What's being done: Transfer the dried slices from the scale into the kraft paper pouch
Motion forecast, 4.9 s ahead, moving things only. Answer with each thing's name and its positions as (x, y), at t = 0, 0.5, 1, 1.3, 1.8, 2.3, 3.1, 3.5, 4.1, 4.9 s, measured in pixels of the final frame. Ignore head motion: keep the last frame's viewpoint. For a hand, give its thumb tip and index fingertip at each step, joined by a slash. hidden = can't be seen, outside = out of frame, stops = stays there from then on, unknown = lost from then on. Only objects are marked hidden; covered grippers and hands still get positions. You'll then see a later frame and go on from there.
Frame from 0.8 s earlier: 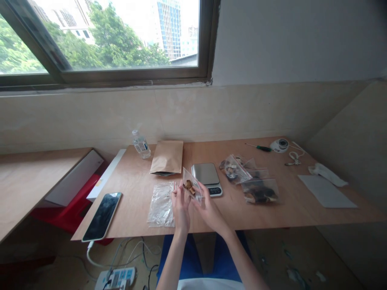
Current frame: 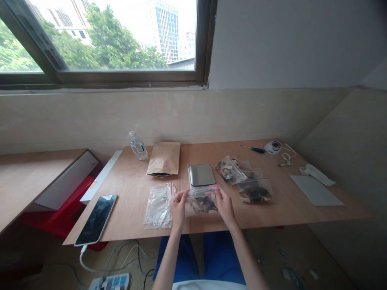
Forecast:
clear zip bag of dried slices: (202, 201) (204, 204) (204, 201) (204, 201) (201, 204) (201, 204) (201, 202) (200, 200) (204, 198) (216, 200)
right hand: (216, 188)/(209, 188) (223, 191)/(219, 189) (223, 193)/(221, 191) (222, 191)/(221, 188) (195, 192)/(195, 195) (195, 193)/(197, 194) (200, 190)/(201, 197) (201, 191)/(203, 194) (209, 189)/(208, 192) (236, 188)/(234, 191)

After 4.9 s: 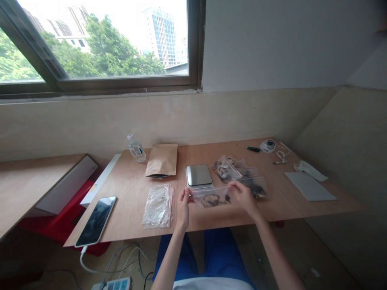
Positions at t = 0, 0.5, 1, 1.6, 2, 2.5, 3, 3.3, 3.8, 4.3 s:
clear zip bag of dried slices: (211, 198) (234, 180) (231, 177) stops
kraft paper pouch: (162, 160) (162, 160) (162, 160) (162, 160) (167, 161) (171, 170) (173, 170) (173, 166) (173, 162) (173, 160)
bunch of dried brown slices: hidden hidden hidden hidden hidden hidden hidden hidden (179, 169) (196, 169)
left hand: (187, 189)/(193, 192) (183, 193)/(189, 198) (152, 179)/(150, 170) (151, 176)/(155, 166) (160, 169)/(164, 165) (168, 183)/(170, 178) (169, 183)/(171, 177) (170, 177)/(171, 172) (172, 168)/(173, 165) (171, 167)/(172, 164)
right hand: (230, 185)/(229, 189) (250, 176)/(247, 178) (232, 196)/(234, 190) (177, 209)/(168, 206) (170, 190)/(166, 178) unknown

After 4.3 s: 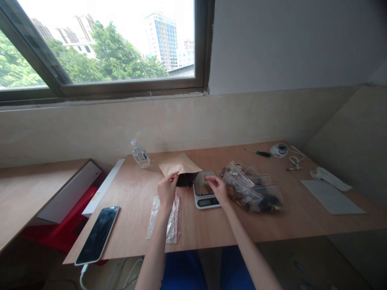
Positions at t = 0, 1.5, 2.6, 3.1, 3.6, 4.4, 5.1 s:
kraft paper pouch: (180, 168) (180, 174) (180, 172) (181, 176) (181, 176) (177, 171) (177, 171)
bunch of dried brown slices: hidden hidden hidden hidden hidden (206, 187) (212, 176)
left hand: (178, 176)/(178, 172) (178, 183)/(179, 179) (176, 181)/(177, 177) (176, 188)/(177, 183) (177, 188)/(179, 184) (169, 183)/(169, 178) (169, 183)/(169, 179)
right hand: (209, 180)/(207, 179) (191, 196)/(181, 191) (208, 189)/(201, 189) unknown

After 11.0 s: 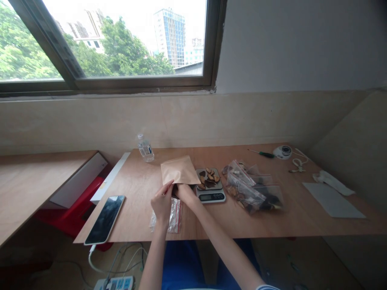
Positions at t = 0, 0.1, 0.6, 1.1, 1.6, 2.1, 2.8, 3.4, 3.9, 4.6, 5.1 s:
bunch of dried brown slices: hidden hidden hidden (200, 180) (208, 171) (207, 170) (204, 169) (202, 171) hidden hidden hidden
left hand: (172, 185)/(172, 181) (172, 184)/(172, 180) (171, 183)/(172, 179) (165, 182)/(165, 177) (166, 182)/(166, 178) (166, 182)/(166, 178) (166, 182)/(167, 178) (166, 181)/(166, 178) (166, 182)/(167, 178) (167, 181)/(167, 177) (169, 184)/(170, 180)

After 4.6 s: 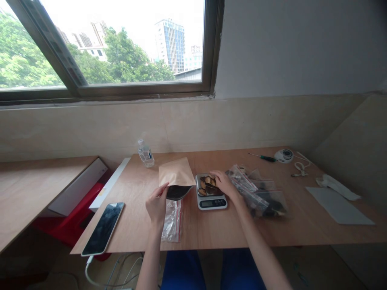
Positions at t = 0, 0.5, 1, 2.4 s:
left hand: (167, 187)/(168, 183) (170, 190)/(170, 186) (173, 194)/(173, 189) (169, 188)/(170, 184)
right hand: (216, 177)/(209, 174) (178, 199)/(170, 194) unknown

